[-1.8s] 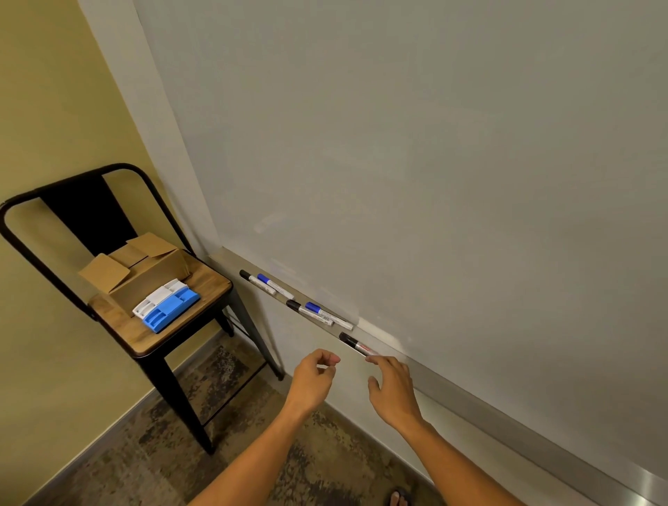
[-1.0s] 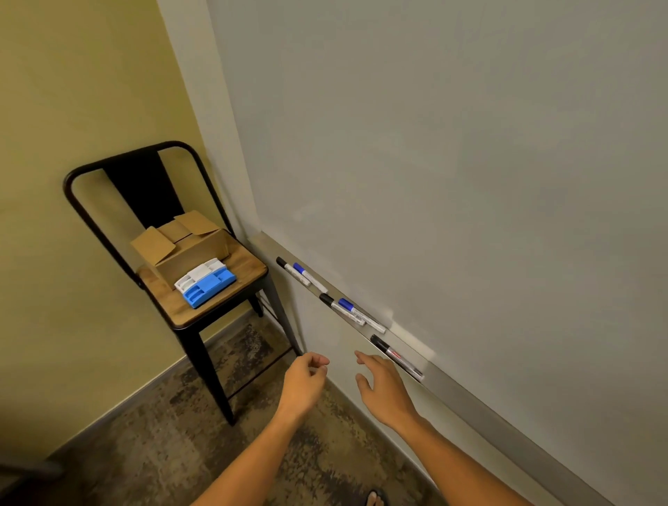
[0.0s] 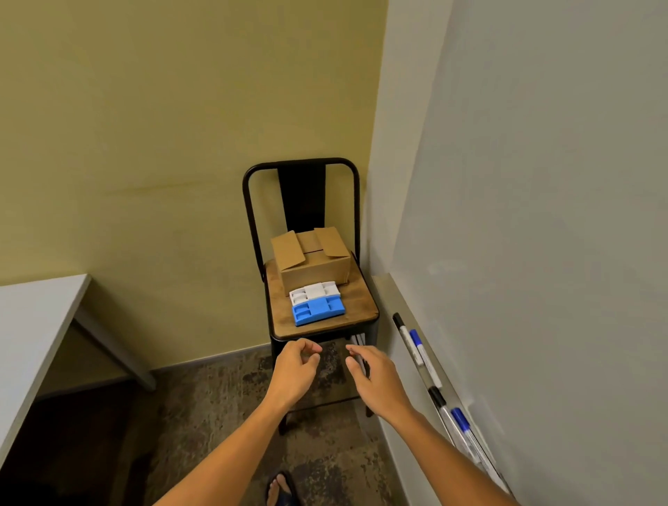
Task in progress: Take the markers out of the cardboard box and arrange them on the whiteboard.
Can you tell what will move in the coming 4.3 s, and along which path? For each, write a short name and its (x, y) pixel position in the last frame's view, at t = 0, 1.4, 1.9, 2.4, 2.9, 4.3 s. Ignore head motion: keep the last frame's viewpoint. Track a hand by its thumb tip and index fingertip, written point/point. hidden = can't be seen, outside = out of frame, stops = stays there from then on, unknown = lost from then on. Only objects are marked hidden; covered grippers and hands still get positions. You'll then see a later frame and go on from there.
left hand: (317, 352)/(321, 349) (299, 240)/(291, 231) (302, 247)/(281, 231) (270, 246)/(265, 230) (261, 257)/(257, 244) (289, 237)/(295, 233)
right hand: (348, 358)/(346, 344) (317, 241)/(328, 227) (318, 249)/(329, 230) (352, 224)/(353, 219) (350, 253)/(348, 239) (312, 278)/(305, 248)

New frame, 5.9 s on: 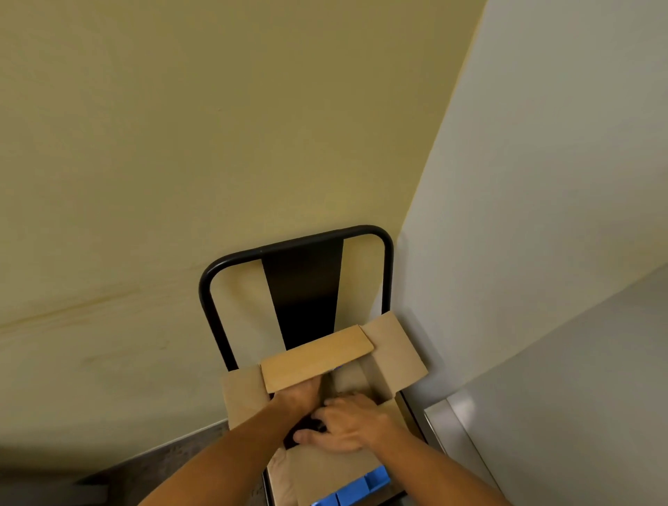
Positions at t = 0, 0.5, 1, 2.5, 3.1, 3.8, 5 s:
cardboard box: (326, 396) (335, 385) stops
blue-capped white marker: hidden hidden hidden (454, 491) outside outside outside
right hand: (293, 434)/(318, 424) (296, 428)/(329, 427) (310, 409)/(339, 412) outside outside outside outside

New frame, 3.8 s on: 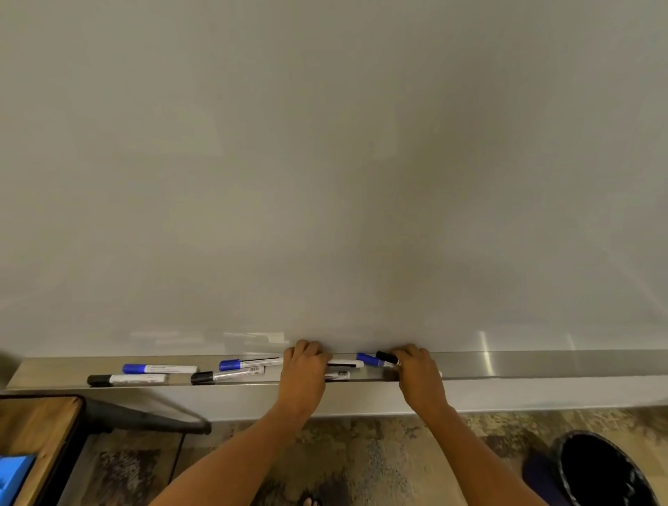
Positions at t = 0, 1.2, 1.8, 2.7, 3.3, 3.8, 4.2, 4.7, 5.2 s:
blue-capped white marker: (373, 360) (378, 366) (386, 368) stops
black-capped white marker: (388, 358) (408, 359) stops
left hand: (323, 373)/(329, 359) (288, 386)/(289, 376) (203, 399)/(204, 383) outside outside outside outside outside outside
right hand: (399, 380)/(394, 364) (393, 368)/(399, 358) (271, 387)/(269, 374) outside outside outside outside outside outside

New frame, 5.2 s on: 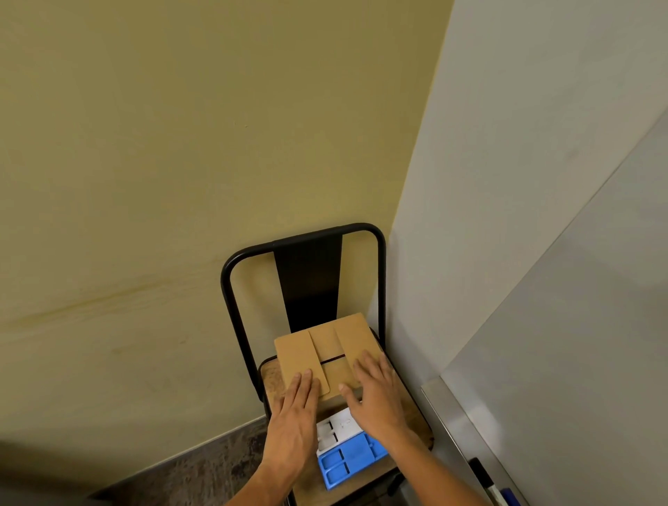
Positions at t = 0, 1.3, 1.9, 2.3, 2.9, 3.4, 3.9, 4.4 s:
left hand: (307, 452)/(311, 397) (365, 407)/(366, 363) outside outside outside outside outside outside
right hand: (341, 381)/(353, 356) (374, 408)/(389, 373) outside outside outside outside outside outside

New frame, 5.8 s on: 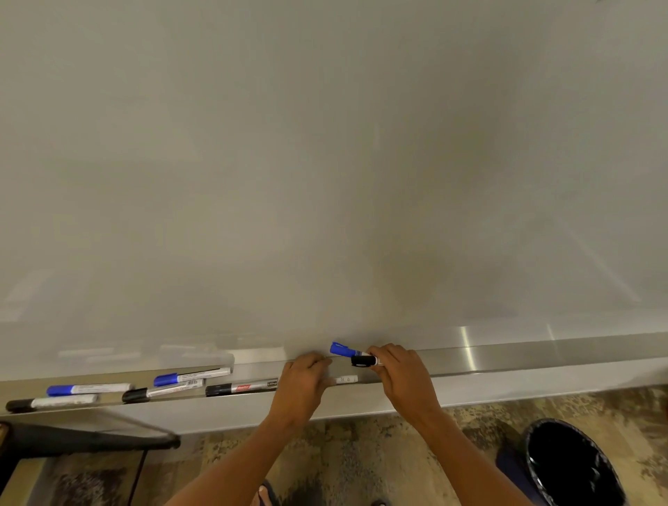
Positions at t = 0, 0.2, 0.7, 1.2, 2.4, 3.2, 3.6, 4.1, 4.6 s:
black marker with red label: (242, 388) (242, 388) (242, 388) (242, 388) (242, 388) (242, 388) (242, 388) (242, 388) (191, 403)
black-capped grey marker: (163, 391) (163, 391) (163, 391) (163, 391) (163, 391) (163, 391) (163, 391) (163, 391) (186, 387)
blue-capped white marker: (339, 380) (336, 381) (319, 381) (319, 381) (317, 381) (323, 381) (324, 381) (330, 380) (330, 380)
blue-capped white marker: (348, 351) (328, 361) (308, 368) (318, 371) (317, 371) (322, 372) (321, 371) (328, 371) (328, 371)
black-capped white marker: (366, 361) (351, 365) (332, 369) (330, 361) (319, 361) (322, 363) stops
left hand: (334, 380)/(330, 362) (328, 371)/(321, 347) (301, 368)/(304, 358) (295, 386)/(300, 372) (290, 371)/(291, 363) (300, 379)/(294, 361) (299, 381)/(294, 363) (218, 385)/(226, 371) (168, 394)/(164, 386)
right hand: (374, 372)/(370, 358) (361, 374)/(355, 362) (337, 380)/(332, 357) (338, 372)/(336, 346) (339, 374)/(341, 357) (347, 375)/(350, 358) (348, 378)/(350, 356) (286, 380)/(278, 364) (239, 391)/(238, 382)

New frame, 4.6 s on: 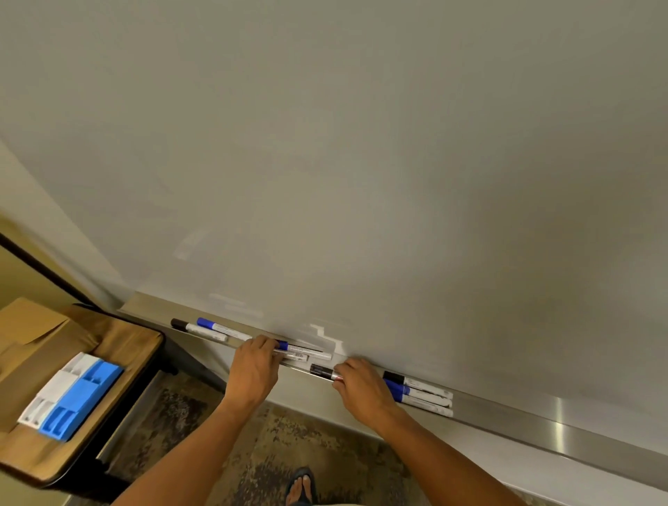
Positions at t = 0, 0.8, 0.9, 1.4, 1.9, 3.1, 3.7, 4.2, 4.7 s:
black marker with red label: (329, 373) (270, 330) (267, 330) (274, 322) (391, 331) (386, 356) (406, 343) (424, 348) (409, 360)
black-capped grey marker: (291, 357) (283, 359) (284, 361) (286, 352) (342, 373) (354, 382) stops
blue marker with black label: (302, 349) (276, 339) (274, 339) (288, 340) (396, 333) (358, 359) (362, 363) (353, 362) (352, 371)
left hand: (278, 357)/(276, 349) (271, 357)/(272, 351) (272, 358)/(272, 352) (282, 346)/(281, 354) (335, 367)/(338, 368) (360, 363)/(361, 353) (342, 364)/(351, 356) (330, 360)/(340, 354) (322, 371)/(341, 362)
right hand: (336, 379)/(334, 370) (303, 362)/(301, 343) (304, 362)/(303, 344) (321, 365)/(318, 347) (407, 367)/(406, 344) (383, 380)/(374, 364) (388, 369)/(393, 351) (411, 368)/(412, 370) (399, 382)/(398, 366)

